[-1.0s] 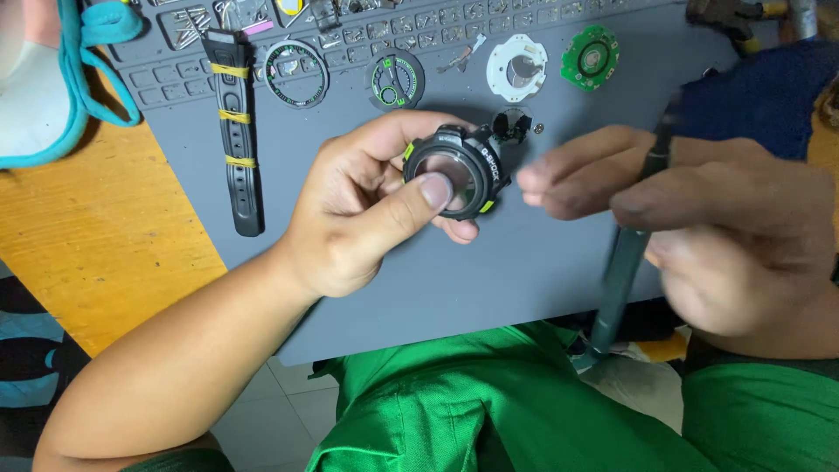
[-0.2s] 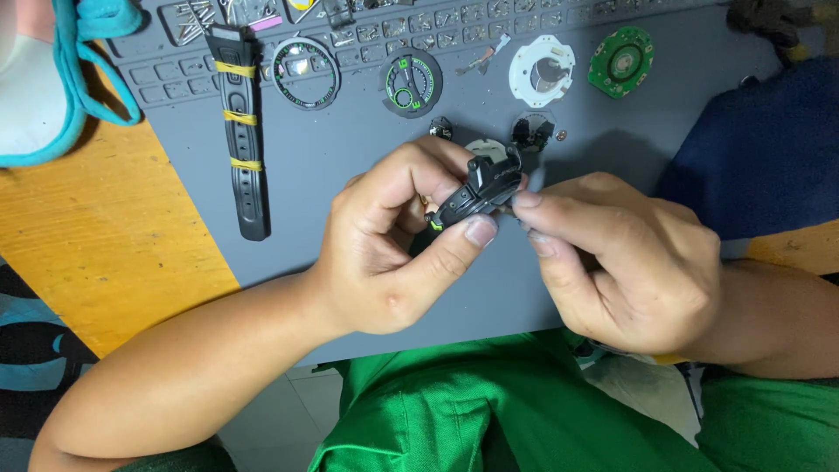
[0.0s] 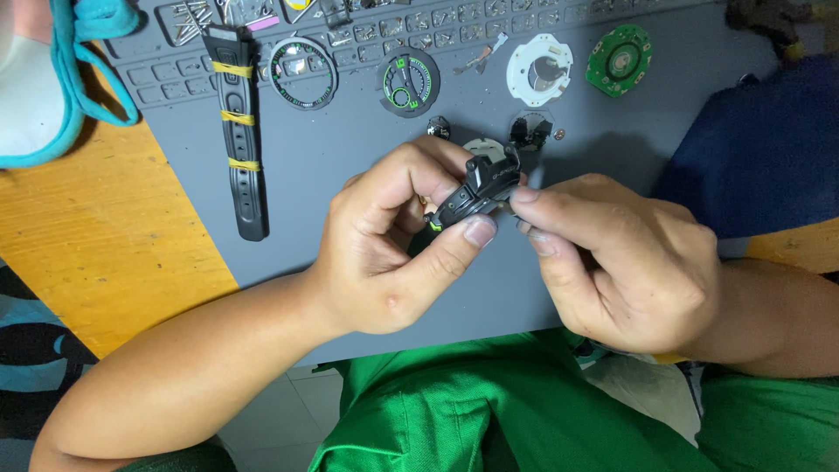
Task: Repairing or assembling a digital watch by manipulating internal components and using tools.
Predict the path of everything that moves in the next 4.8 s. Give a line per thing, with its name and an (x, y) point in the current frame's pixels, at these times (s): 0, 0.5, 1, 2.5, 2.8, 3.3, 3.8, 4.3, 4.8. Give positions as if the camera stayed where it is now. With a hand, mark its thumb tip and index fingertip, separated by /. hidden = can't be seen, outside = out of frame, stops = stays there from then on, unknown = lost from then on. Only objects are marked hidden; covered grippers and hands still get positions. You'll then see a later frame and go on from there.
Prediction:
black watch case with green buttons: (477, 189) (481, 189) (478, 179) (497, 219) (498, 220) (504, 220) (514, 233) (519, 236) (526, 256)
slim dark pry tool: (524, 224) (528, 225) (526, 213) (535, 235) (553, 247) (540, 234) (549, 235) (547, 233) (551, 242)
left hand: (482, 226)/(455, 215) (491, 222)/(466, 210) (492, 205)/(475, 194) (509, 251)/(474, 232) (509, 252)/(478, 229) (512, 254)/(481, 231) (526, 266)/(499, 236) (528, 261)/(503, 248) (538, 281)/(526, 267)
right hand: (545, 231)/(528, 195) (550, 233)/(533, 195) (539, 218)/(523, 190) (549, 246)/(531, 221) (548, 248)/(536, 217) (548, 242)/(533, 220) (554, 245)/(553, 223) (558, 242)/(564, 230) (565, 252)/(574, 236)

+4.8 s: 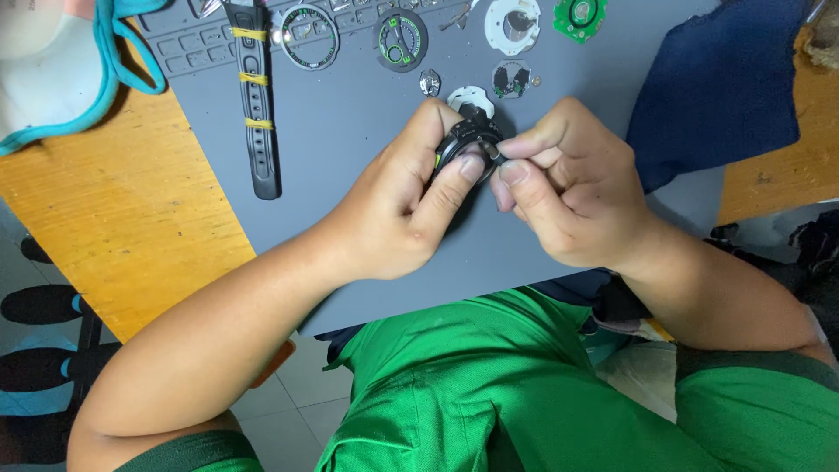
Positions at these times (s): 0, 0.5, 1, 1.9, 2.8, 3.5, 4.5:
slim dark pry tool: (502, 161) (504, 160) (498, 158) (506, 159) (498, 165) (494, 179) (501, 175)
left hand: (475, 161)/(471, 163) (463, 156)/(457, 161) (464, 160)/(450, 157) (469, 158)/(461, 162) (470, 165)/(453, 155) (464, 181)/(454, 165) (454, 158)/(458, 168)
right hand: (515, 169)/(519, 154) (516, 165)/(522, 148) (507, 166)/(514, 149) (519, 157)/(525, 147) (508, 172)/(514, 153) (504, 185)/(509, 167) (511, 180)/(518, 163)

